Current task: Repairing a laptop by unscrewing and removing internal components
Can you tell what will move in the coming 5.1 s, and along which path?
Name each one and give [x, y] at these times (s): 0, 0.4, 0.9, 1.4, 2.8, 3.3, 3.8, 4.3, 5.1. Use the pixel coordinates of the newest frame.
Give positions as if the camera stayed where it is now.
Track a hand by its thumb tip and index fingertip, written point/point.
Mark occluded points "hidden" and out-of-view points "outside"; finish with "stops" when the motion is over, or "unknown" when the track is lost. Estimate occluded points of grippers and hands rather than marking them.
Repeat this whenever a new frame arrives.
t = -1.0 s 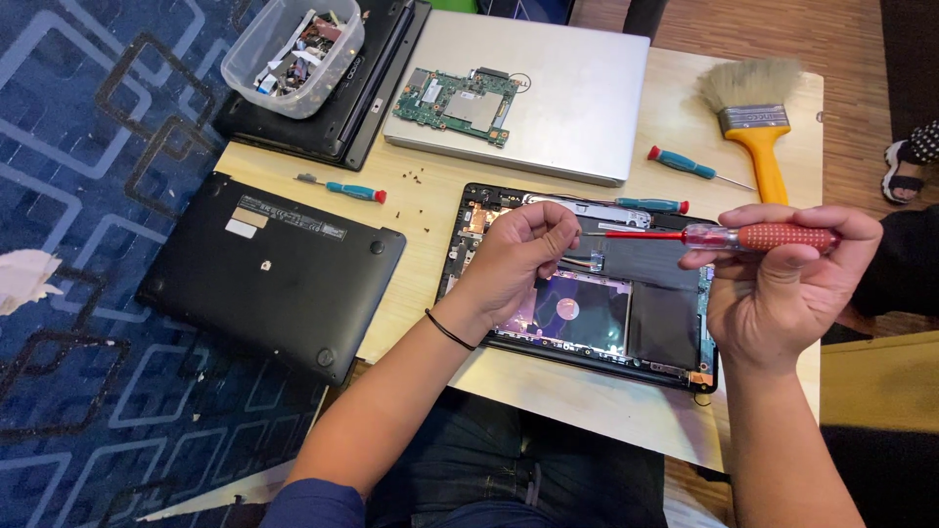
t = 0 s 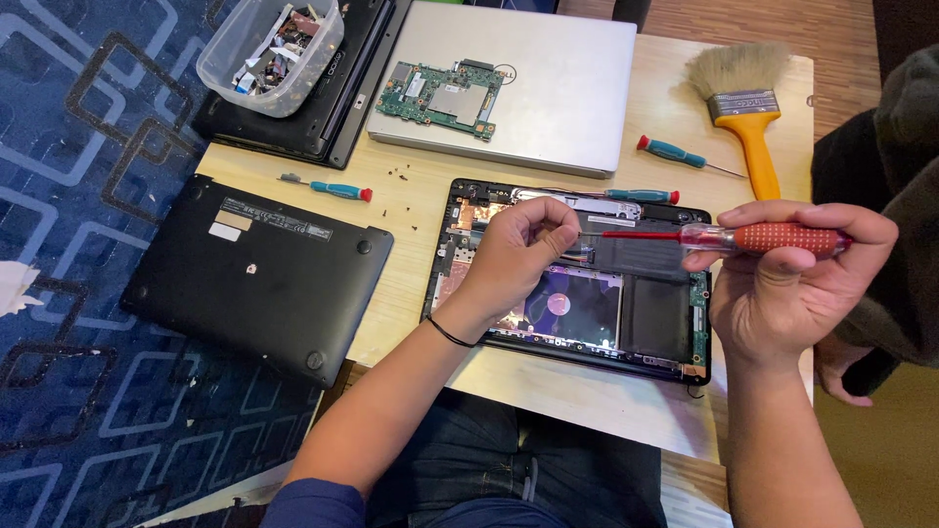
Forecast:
red-handled screwdriver: [738, 238] [746, 242] [852, 220] [834, 223] [770, 242] [768, 237] [775, 235] [775, 238] [796, 236]
left hand: [576, 229]/[575, 232] [582, 226]/[581, 231] [616, 275]/[626, 253] [600, 273]/[650, 231] [738, 281]/[715, 265] [726, 273]/[727, 257] [736, 262]/[755, 238] [753, 265]/[752, 238] [766, 258]/[770, 209]
right hand: [797, 254]/[816, 218] [740, 250]/[828, 209] [857, 207]/[936, 175] [827, 218]/[883, 180] [782, 233]/[784, 199] [769, 232]/[779, 197] [757, 232]/[780, 196] [743, 236]/[779, 207] [758, 225]/[786, 214]

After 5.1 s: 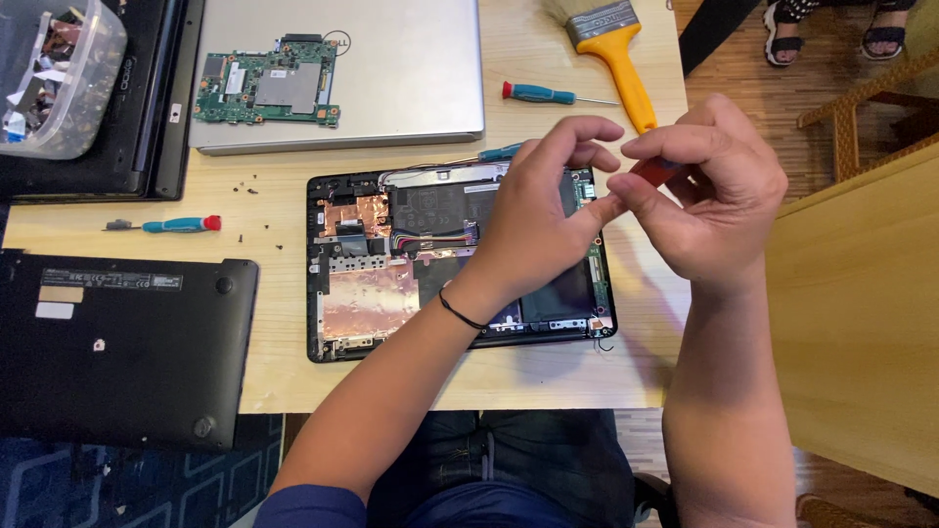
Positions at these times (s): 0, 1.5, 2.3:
red-handled screwdriver: [646, 175] [623, 159] [653, 135]
left hand: [629, 201]/[620, 148] [461, 171]/[486, 85] [277, 133]/[282, 52]
right hand: [608, 170]/[631, 152] [589, 165]/[639, 83] [643, 99]/[673, 52]

